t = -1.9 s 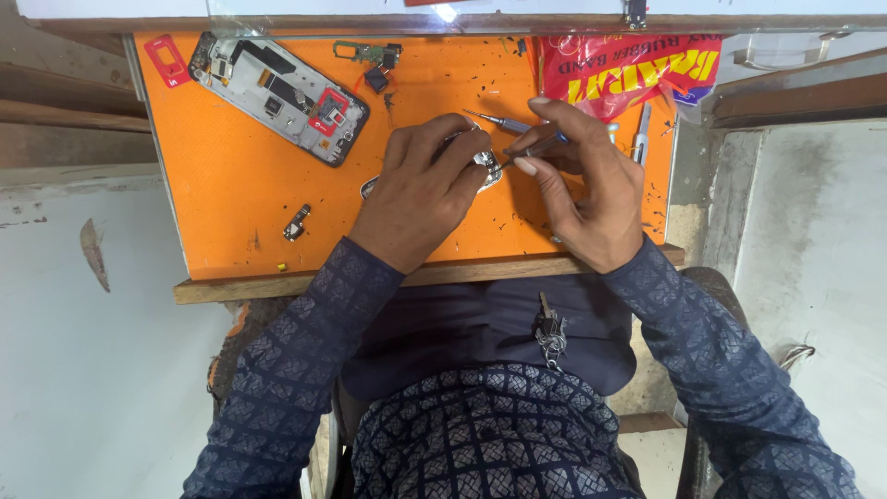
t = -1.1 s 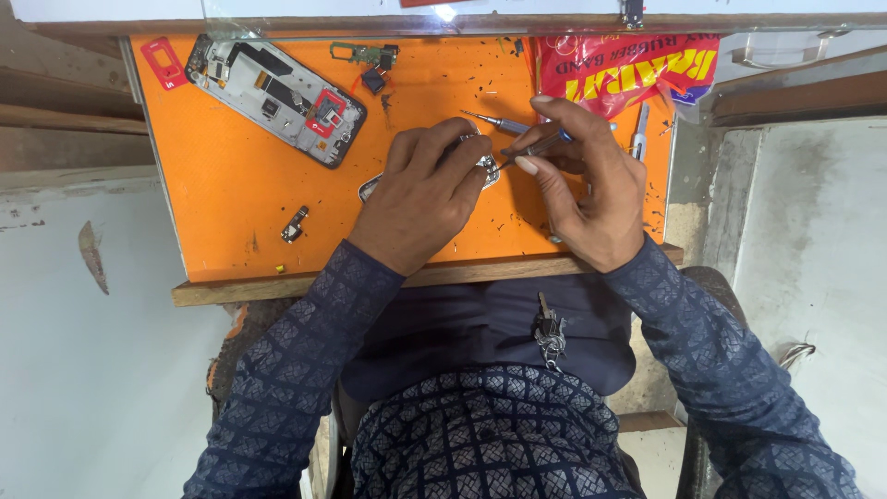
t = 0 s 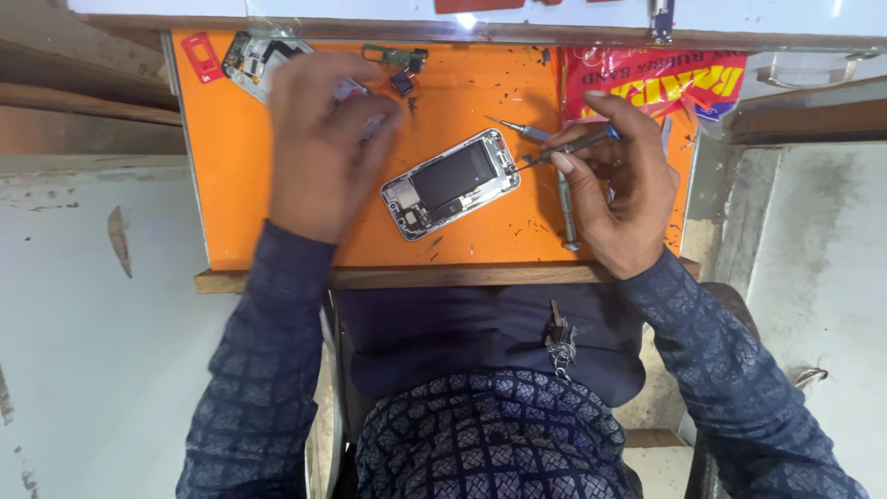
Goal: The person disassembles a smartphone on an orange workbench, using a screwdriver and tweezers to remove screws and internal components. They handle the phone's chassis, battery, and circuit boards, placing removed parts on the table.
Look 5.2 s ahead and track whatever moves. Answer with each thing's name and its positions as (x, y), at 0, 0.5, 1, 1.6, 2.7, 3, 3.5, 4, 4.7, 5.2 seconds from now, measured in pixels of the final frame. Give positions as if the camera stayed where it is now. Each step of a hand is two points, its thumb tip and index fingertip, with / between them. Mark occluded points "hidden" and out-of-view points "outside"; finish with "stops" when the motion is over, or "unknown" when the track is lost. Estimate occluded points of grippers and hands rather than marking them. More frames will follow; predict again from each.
opened white phone chassis with battery: (450, 183) (450, 183) (450, 183) (471, 171) (554, 194) (583, 182) (649, 135) (671, 151) (663, 133) (660, 136)
dark screwdriver with blue cap: (571, 146) (565, 148) (628, 129) (597, 188) (645, 201) stops
left hand: (397, 121)/(387, 113) (359, 126)/(357, 117) (416, 140)/(404, 120) (489, 200)/(459, 136) (567, 180)/(549, 118) (606, 156)/(579, 91) (683, 118)/(656, 20) (693, 141)/(668, 35) (679, 146)/(683, 49) (664, 148)/(670, 60)
right hand: (563, 154)/(596, 103) (557, 158)/(588, 107) (607, 137)/(655, 112) (596, 218)/(606, 203) (637, 148)/(616, 121) (675, 132)/(673, 81) (771, 86)/(805, 46) (826, 115)/(838, 79) (767, 134)/(839, 99) (765, 143)/(818, 110)

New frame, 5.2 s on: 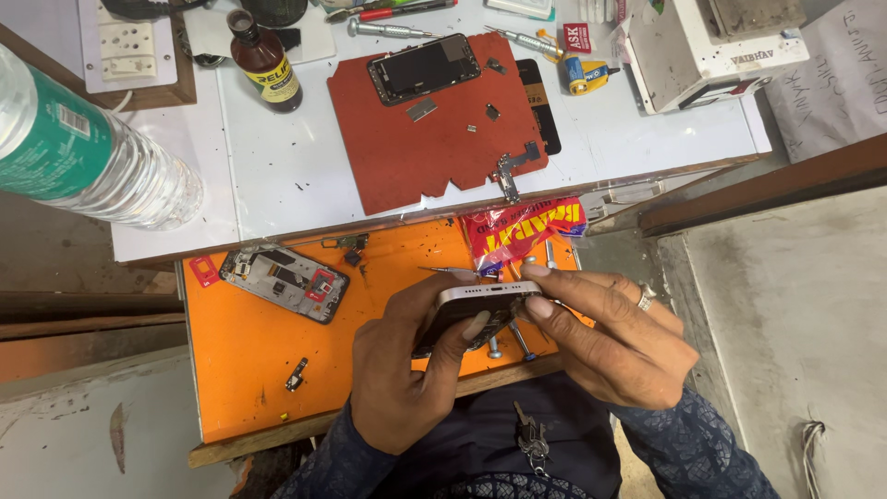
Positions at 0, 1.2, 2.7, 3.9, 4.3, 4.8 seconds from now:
opened white phone chassis with battery: (471, 319) (475, 350) (464, 338) (470, 300) (469, 298) (462, 302)
left hand: (477, 324)/(458, 280) (473, 314)/(456, 272) (463, 312)/(444, 246) (466, 303)/(462, 263) (460, 301)/(453, 268) (461, 297)/(444, 264)
right hand: (531, 310)/(537, 295) (535, 273)/(530, 254) (517, 285)/(518, 261) (527, 276)/(516, 254) (528, 276)/(519, 256) (519, 272)/(513, 253)

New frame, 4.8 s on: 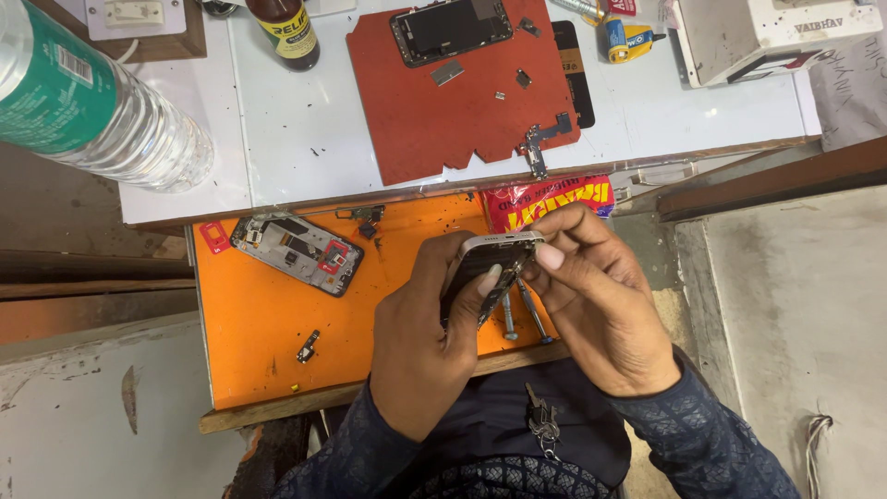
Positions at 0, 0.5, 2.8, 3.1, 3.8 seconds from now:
opened white phone chassis with battery: (488, 280) (479, 283) (444, 267) (446, 269) (451, 271)
left hand: (488, 275)/(471, 239) (484, 268)/(464, 237) (442, 267)/(438, 241) (445, 267)/(438, 245) (451, 245)/(441, 219)

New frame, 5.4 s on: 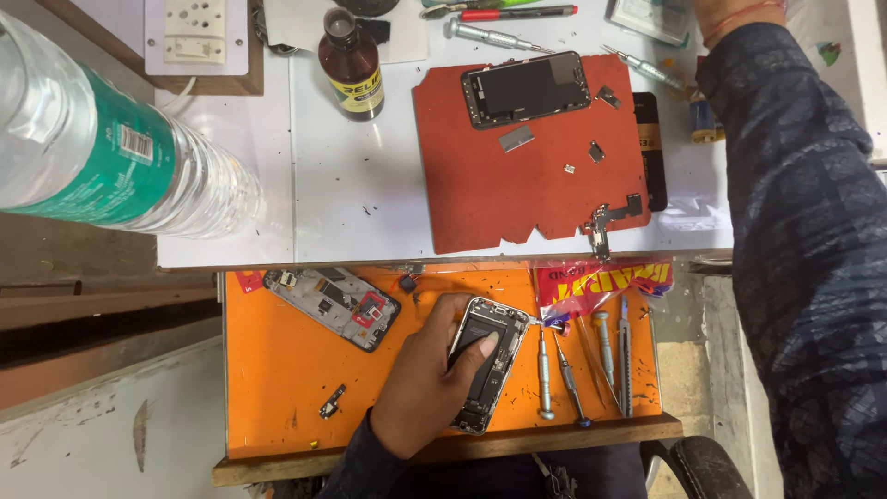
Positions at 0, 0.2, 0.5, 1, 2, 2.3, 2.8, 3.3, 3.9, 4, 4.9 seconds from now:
opened white phone chassis with battery: (482, 363) (485, 365) (483, 363) (479, 365) (546, 476) (546, 476) (541, 473) (542, 491) (559, 479) (563, 482) (555, 471)
left hand: (491, 340)/(480, 312) (492, 342)/(483, 312) (489, 340)/(477, 312) (486, 340)/(477, 310) (557, 463)/(528, 366) (564, 478)/(547, 404) (553, 470)/(539, 398) (555, 476)/(539, 388) (572, 479)/(554, 411) (575, 477)/(556, 412) (566, 465)/(553, 402)

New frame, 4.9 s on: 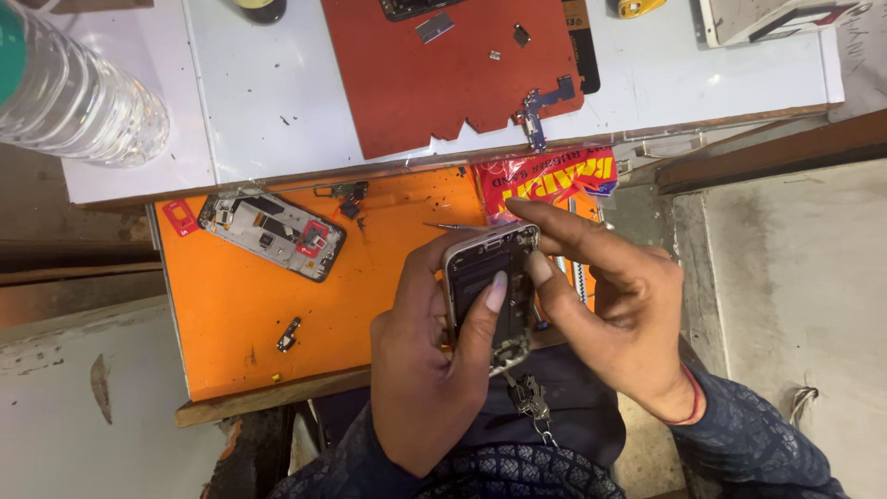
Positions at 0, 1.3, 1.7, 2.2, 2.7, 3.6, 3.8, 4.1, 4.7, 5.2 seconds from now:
opened white phone chassis with battery: (491, 301) (399, 284) (404, 282) stops
silver precision screwdriver: (462, 227) (462, 227) (461, 244) (472, 258) (455, 265) (448, 257) (447, 257) hidden hidden hidden
left hand: (496, 285)/(480, 233) (381, 299)/(388, 277) (382, 296)/(401, 266) (394, 284)/(402, 267) (394, 290)/(406, 268) (394, 290)/(405, 268) (389, 292)/(406, 267) (394, 289)/(407, 267) stops
right hand: (541, 267)/(530, 207) (509, 264)/(507, 249) (493, 261)/(482, 236) (489, 269)/(480, 242) (464, 268)/(446, 230) (447, 267)/(436, 223) (445, 269)/(435, 225) (439, 279)/(431, 241) (444, 266)/(424, 233) (439, 267)/(424, 231)

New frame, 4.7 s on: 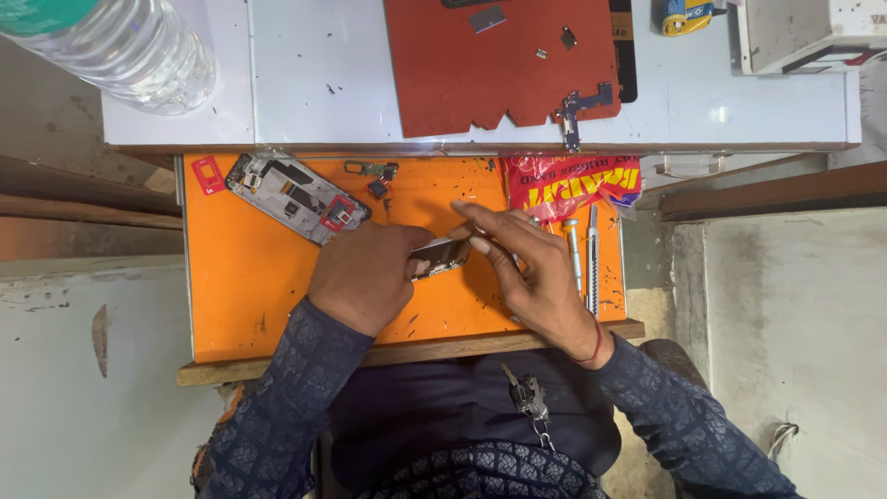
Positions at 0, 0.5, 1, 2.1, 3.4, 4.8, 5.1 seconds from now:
silver precision screwdriver: hidden hidden (478, 225) (480, 231) (525, 212) stops
left hand: (422, 263)/(430, 249) (419, 263)/(432, 243) (421, 268)/(431, 242) (418, 263)/(428, 243) (432, 271)/(425, 251) (276, 225)/(266, 217) (312, 234)/(304, 225)
right hand: (477, 245)/(464, 208) (470, 246)/(462, 208) (477, 242)/(463, 206) (478, 247)/(477, 194) (524, 216)/(549, 155) (536, 215)/(559, 166) (527, 214)/(551, 168)

